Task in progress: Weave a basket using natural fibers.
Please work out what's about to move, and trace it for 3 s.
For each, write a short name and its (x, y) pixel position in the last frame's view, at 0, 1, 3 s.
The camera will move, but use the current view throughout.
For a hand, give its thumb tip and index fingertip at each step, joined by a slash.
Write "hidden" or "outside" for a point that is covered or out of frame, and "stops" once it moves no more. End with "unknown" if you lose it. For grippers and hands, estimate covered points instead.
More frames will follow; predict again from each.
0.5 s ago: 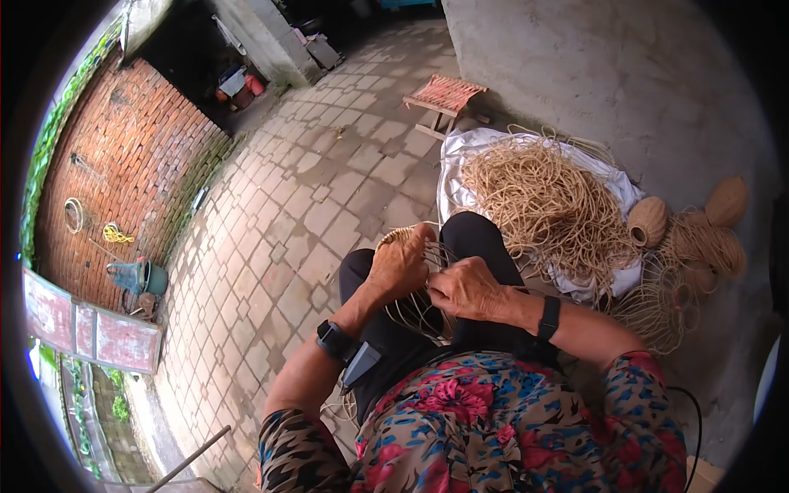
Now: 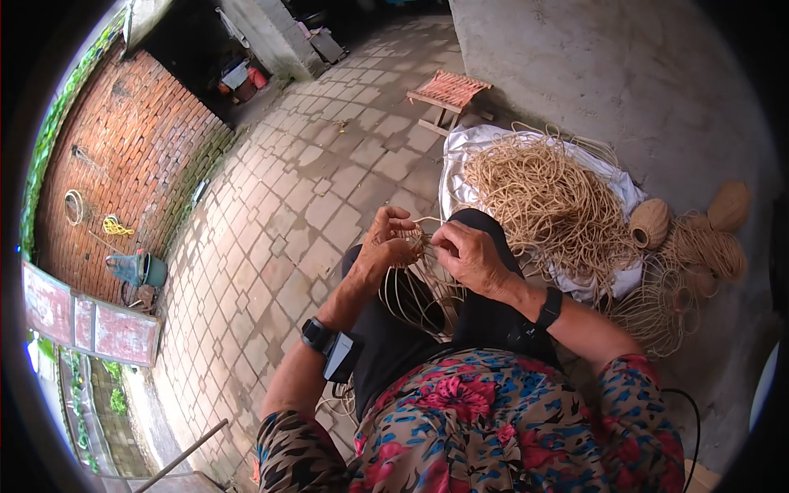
tan fiber weaving cord: (429, 246) (429, 265) (486, 240)
left hand: (408, 246)/(407, 217) (417, 254)/(413, 244) (409, 242)/(401, 242)
right hand: (437, 250)/(440, 243) (424, 251)/(422, 233) (659, 221)/(666, 221)

